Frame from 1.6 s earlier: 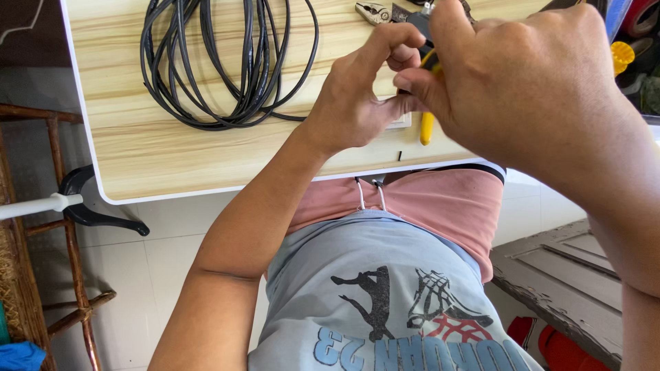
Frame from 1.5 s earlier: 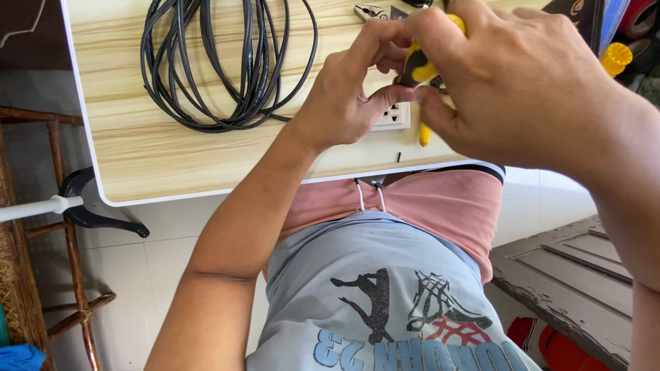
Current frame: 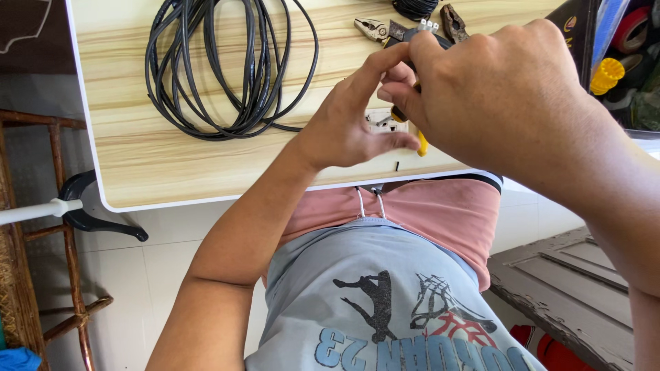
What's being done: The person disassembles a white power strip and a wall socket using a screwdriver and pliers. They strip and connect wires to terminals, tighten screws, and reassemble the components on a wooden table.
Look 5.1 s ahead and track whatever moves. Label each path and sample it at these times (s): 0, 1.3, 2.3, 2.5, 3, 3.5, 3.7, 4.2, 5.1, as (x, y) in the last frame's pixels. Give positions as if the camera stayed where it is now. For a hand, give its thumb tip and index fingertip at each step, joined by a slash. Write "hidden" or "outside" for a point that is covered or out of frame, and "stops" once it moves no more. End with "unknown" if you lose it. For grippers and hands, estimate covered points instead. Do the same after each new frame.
yellow and black screwdriver: (404, 108) (420, 80) (427, 88) (419, 89) (421, 94) (429, 93) (430, 86) (435, 88) (396, 84)
left hand: (414, 147)/(408, 50) (416, 108)/(409, 53) (421, 136)/(412, 61) (417, 113)/(407, 56) (421, 113)/(410, 65) (374, 153)/(375, 84) (365, 146)/(360, 86) (369, 146)/(362, 97) (367, 152)/(359, 106)
right hand: (395, 94)/(441, 65) (422, 101)/(458, 59) (425, 101)/(480, 73) (426, 107)/(438, 81) (416, 106)/(451, 60) (421, 109)/(473, 82) (426, 98)/(470, 77) (420, 101)/(457, 77) (407, 101)/(392, 61)

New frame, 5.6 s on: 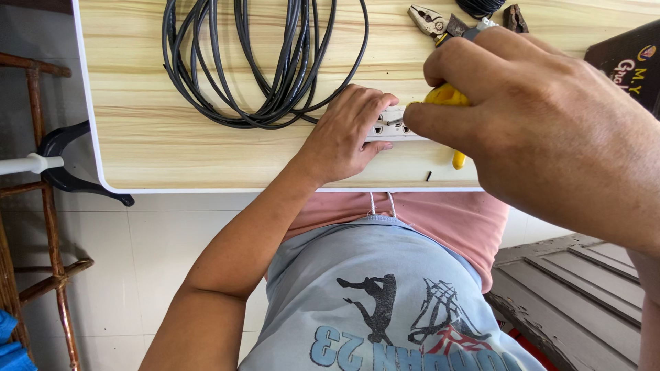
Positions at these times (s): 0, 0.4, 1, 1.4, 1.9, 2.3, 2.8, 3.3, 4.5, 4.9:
yellow and black screwdriver: (443, 99) (445, 113) (438, 112) (427, 115) (438, 109) (449, 116) (436, 127) (446, 127) (447, 120) (437, 124)
left hand: (391, 150)/(396, 100) (390, 152)/(397, 97) (418, 124)/(421, 91) (402, 121)/(403, 72) (428, 128)/(429, 87) (426, 160)/(436, 103) (409, 151)/(419, 72) (393, 145)/(398, 91) (398, 146)/(396, 105) (394, 142)/(397, 98)
right hand: (465, 131)/(410, 115) (440, 136)/(489, 107) (426, 123)/(478, 79) (431, 138)/(439, 107) (464, 124)/(468, 81) (445, 135)/(509, 114) (442, 152)/(465, 113) (476, 115)/(478, 101) (448, 120)/(508, 98) (481, 124)/(460, 102)

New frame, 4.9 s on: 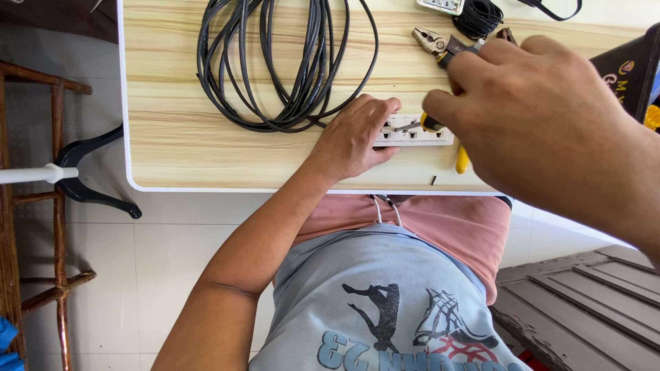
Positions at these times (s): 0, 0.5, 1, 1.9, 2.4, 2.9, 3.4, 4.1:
yellow and black screwdriver: (433, 121) (551, 94) (442, 84) (450, 94) stops
coiled black cable: (282, 60) (282, 60) (282, 46) (316, 108) (314, 121) (320, 115) (315, 115) (306, 115)
white electrical plug: hidden hidden hidden (430, 45) (435, 64) (431, 68) (419, 69) (412, 72)
left hand: (394, 149)/(397, 107) (397, 155)/(399, 92) outside (323, 78)/(315, 71) (332, 60)/(304, 14) (318, 9)/(300, 6) (308, 1)/(300, 2) outside/(303, 9)
right hand: (474, 125)/(454, 105) (550, 102)/(564, 79) (449, 105)/(459, 87) (345, 44)/(324, 46) (342, 48)/(337, 46) (319, 42)/(318, 38) (312, 33)/outside (297, 19)/(275, 16)

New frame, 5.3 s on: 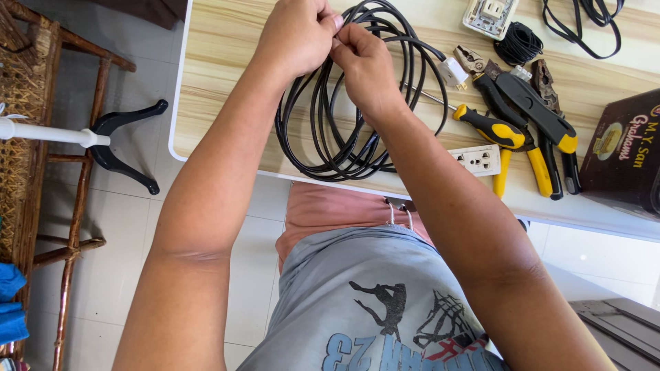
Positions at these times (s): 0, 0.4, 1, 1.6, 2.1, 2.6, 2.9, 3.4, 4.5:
coiled black cable: (356, 93) (357, 93) (357, 94) (357, 94) (358, 95) (355, 98) (352, 101) (349, 102) (342, 109)
white electrical plug: (454, 71) (451, 72) (449, 75) (447, 73) (446, 73) (445, 66) (443, 64) (439, 60) hidden
left hand: (338, 16)/(328, 29) (335, 12)/(336, 27) (342, 6)/(337, 26) (332, 9)/(330, 40) (325, 26)/(323, 44) (323, 37)/(318, 41) (331, 35)/(323, 44) (329, 26)/(325, 30) outside/(303, 16)
right hand: (331, 41)/(330, 52) (330, 45)/(326, 50) (333, 47)/(335, 56) (344, 48)/(342, 52) (339, 50)/(340, 57) (346, 21)/(345, 32) (335, 3)/(330, 18) (336, 24)/(334, 8) (325, 23)/(320, 14)

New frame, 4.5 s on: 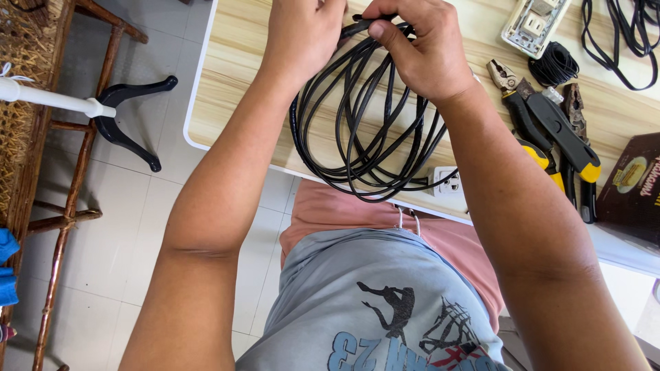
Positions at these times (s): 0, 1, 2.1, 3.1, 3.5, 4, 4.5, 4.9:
coiled black cable: (369, 110) (367, 111) (375, 108) (379, 112) (381, 115) (375, 103) (370, 87) (365, 85)
white electrical plug: hidden hidden (481, 86) (480, 84) (484, 88) (484, 74) (480, 60) (475, 46)
left hand: outside/(341, 8) (367, 32)/(363, 33) (342, 44)/(342, 42) outside (353, 19)/(342, 5) outside/(356, 18) outside/(323, 24) (306, 6)/(292, 33)
right hand: (367, 20)/(364, 9) (374, 14)/(366, 9) (367, 11)/(366, 8) (365, 20)/(368, 14) (365, 28)/(365, 22) (369, 12)/(366, 7) (456, 36)/(467, 6) (465, 182)/(474, 161)

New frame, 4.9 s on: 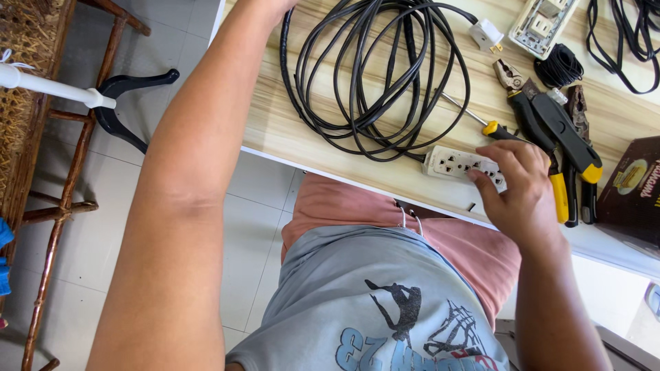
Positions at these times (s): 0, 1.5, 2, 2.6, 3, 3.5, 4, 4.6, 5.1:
yellow and black screwdriver: (502, 135) (502, 135) (502, 135) (502, 135) (502, 135) (502, 135) (502, 135) (503, 141) (628, 154)
white power strip: (467, 168) (498, 164) (448, 144) (334, 94) (340, 103) (326, 57) stops
coiled black cable: (373, 75) hidden (382, 35) outside (451, 36) stops
white electrical plug: (487, 35) hidden (447, 68) (474, 54) (460, 103) (460, 145) (475, 162) (471, 155) (475, 154)
right hand: (472, 172)/(482, 151) (467, 181)/(485, 159) (430, 161)/(442, 134) (397, 115)/(391, 99) (447, 89)/(443, 85) (430, 149)/(470, 108) (456, 175)/(478, 147) (512, 165)/(540, 144) (626, 171)/outside

